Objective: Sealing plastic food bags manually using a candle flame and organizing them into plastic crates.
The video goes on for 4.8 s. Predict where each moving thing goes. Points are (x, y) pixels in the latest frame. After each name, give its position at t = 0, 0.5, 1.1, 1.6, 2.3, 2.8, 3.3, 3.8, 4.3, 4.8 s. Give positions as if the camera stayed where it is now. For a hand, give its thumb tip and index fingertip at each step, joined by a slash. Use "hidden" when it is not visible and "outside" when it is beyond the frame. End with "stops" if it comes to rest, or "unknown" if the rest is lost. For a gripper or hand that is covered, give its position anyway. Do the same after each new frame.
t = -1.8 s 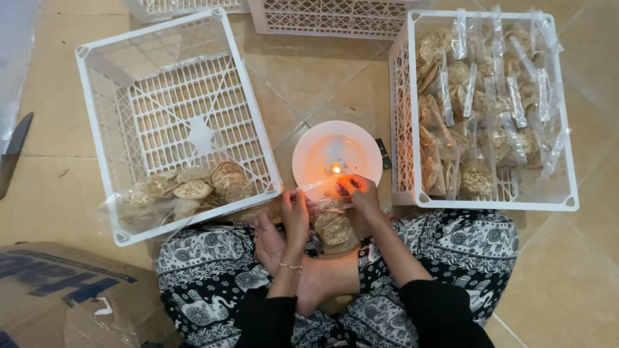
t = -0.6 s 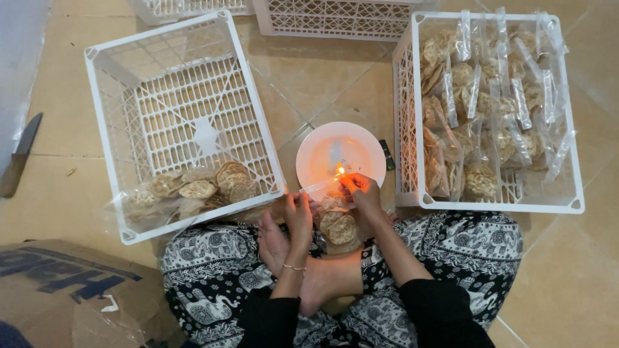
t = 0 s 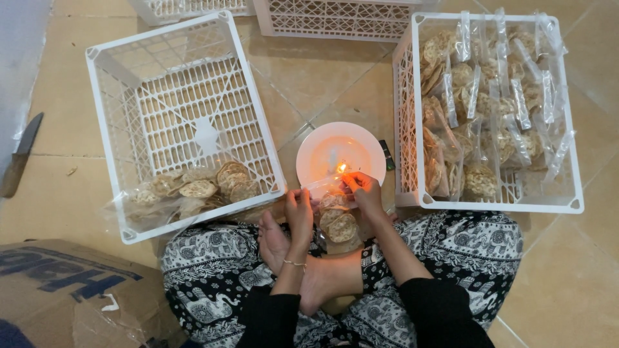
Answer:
left hand: (305, 189)/(309, 195) (307, 187)/(311, 193) (310, 184)/(313, 190) (310, 183)/(314, 188) (313, 183)/(317, 189) (308, 185)/(312, 192) (311, 186)/(315, 192) (313, 190)/(316, 196) (317, 187)/(319, 192) (320, 188)/(321, 193)
right hand: (345, 174)/(343, 180) (348, 176)/(344, 179) (351, 175)/(348, 178) (353, 173)/(350, 178) (355, 175)/(352, 178) (350, 175)/(347, 178) (355, 178)/(351, 181) (364, 178)/(362, 175) (355, 178)/(354, 174) (349, 185)/(349, 185)

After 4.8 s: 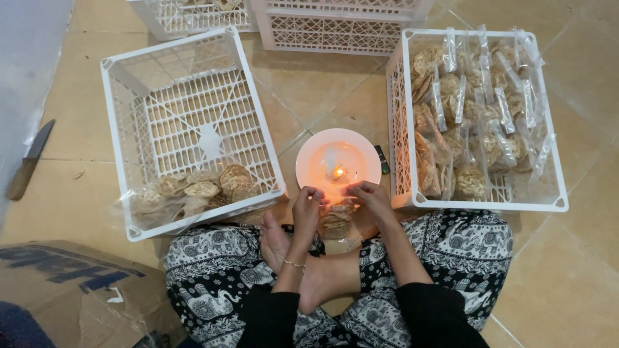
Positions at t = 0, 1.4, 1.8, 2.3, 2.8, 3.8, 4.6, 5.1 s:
left hand: (319, 189)/(321, 194) (314, 180)/(317, 185) (316, 178)/(319, 184) (320, 178)/(324, 183) (323, 178)/(326, 182) (324, 183)/(326, 189) (332, 186)/(333, 191) (318, 182)/(321, 187)
right hand: (347, 186)/(347, 186) (353, 176)/(349, 180) (355, 175)/(351, 180) (359, 175)/(355, 180) (362, 175)/(358, 180) (353, 183)/(353, 181) (344, 189)/(347, 184) (357, 179)/(354, 180)

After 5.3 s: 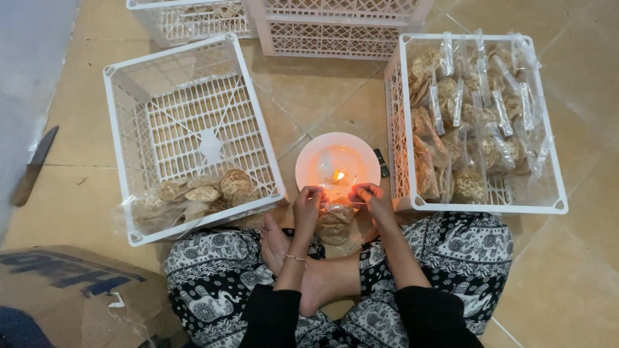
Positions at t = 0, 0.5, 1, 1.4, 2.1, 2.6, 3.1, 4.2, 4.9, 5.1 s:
left hand: (319, 188)/(321, 192) (322, 183)/(323, 188) (321, 183)/(322, 186) (322, 180)/(323, 184) (326, 182)/(329, 183) (329, 184)/(332, 185) (327, 186)/(332, 187) (334, 188)/(336, 189) (325, 182)/(328, 185) (325, 181)/(329, 184)
right hand: (356, 185)/(355, 187) (357, 182)/(356, 183) (356, 180)/(356, 180) (357, 179)/(356, 179) (361, 179)/(361, 179) (365, 181)/(364, 181) (364, 182)/(364, 183) (342, 192)/(348, 176) (358, 183)/(357, 184) (358, 182)/(357, 183)

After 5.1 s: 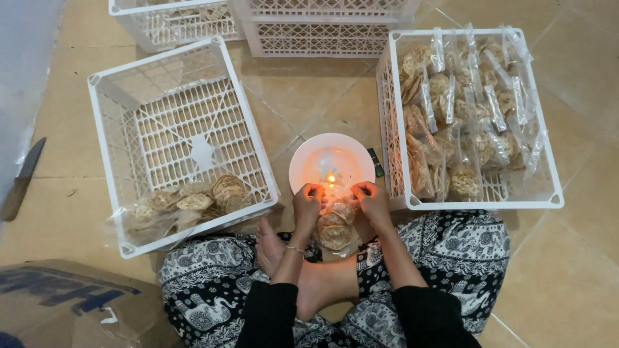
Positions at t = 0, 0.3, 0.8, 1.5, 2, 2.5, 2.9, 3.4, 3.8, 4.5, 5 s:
left hand: (320, 187)/(324, 189) (320, 186)/(324, 187) (320, 183)/(325, 185) (324, 182)/(327, 185) (327, 184)/(331, 185) (329, 184)/(331, 186) (334, 190)/(334, 192) (334, 191)/(336, 194) (333, 193)/(335, 193) (332, 190)/(334, 192) (327, 187)/(329, 190)
right hand: (354, 186)/(353, 187) (354, 184)/(353, 186) (354, 183)/(353, 185) (356, 184)/(354, 185) (359, 185)/(357, 186) (361, 184)/(359, 186) (343, 189)/(345, 189) (333, 190)/(334, 187) (330, 190)/(330, 188) (334, 188)/(335, 180) (335, 187)/(335, 180)

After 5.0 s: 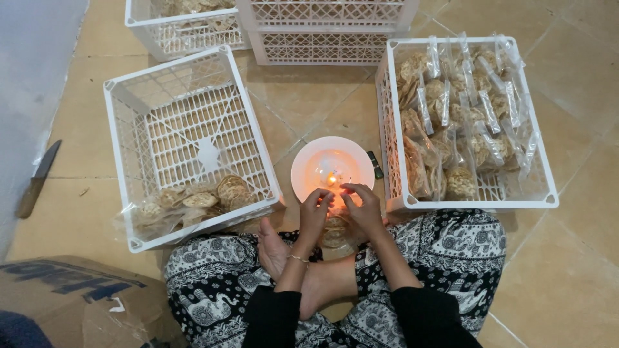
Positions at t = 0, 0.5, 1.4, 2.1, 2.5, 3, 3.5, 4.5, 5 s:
clear plastic bag of round crackers: (335, 229) (330, 222) (373, 203) (564, 178) (512, 168) (500, 171) (498, 181) stops
clear plastic bag of round crackers: (233, 192) (233, 192) (233, 192) (233, 192) (233, 192) (233, 192) (233, 192) (232, 198) (300, 183)
left hand: (332, 192)/(334, 195) (317, 188)/(319, 190) (294, 186)/(309, 182) (300, 185)/(310, 185) (298, 184)/(308, 184) (301, 184)/(310, 186) (300, 199)/(304, 192) (231, 181)/(228, 181) (297, 180)/(294, 181)
right hand: (340, 193)/(340, 186) (333, 209)/(332, 198) (393, 177)/(386, 171) (559, 183)/(577, 187) (488, 187)/(498, 178) (484, 188)/(505, 173) (351, 233)/(340, 225) (336, 247)/(331, 242) (352, 228)/(360, 203)

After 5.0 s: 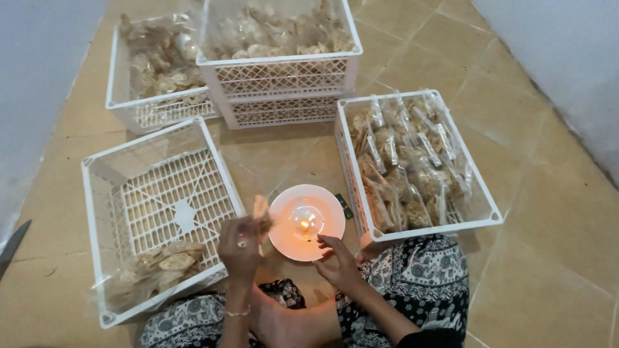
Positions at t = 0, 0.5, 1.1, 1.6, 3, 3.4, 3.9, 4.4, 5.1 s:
clear plastic bag of round crackers: (256, 222) (312, 266) (315, 271) (309, 273) (305, 272) (302, 273) (305, 276) (305, 277) (310, 276)
left hand: (255, 221)/(253, 222) (312, 253)/(307, 247) (319, 260)/(315, 251) (305, 248)/(305, 248) (290, 248)/(287, 237) (295, 254)/(291, 244) (294, 257)/(294, 256) (295, 257)/(296, 254) (305, 255)/(305, 258)
right hand: (315, 261)/(318, 236) (309, 258)/(311, 253) (327, 237)/(325, 239) (329, 235)/(319, 237) (318, 247)/(320, 232) (320, 247)/(318, 238) (322, 245)/(320, 245) (312, 257)/(312, 251) (313, 254)/(310, 252)

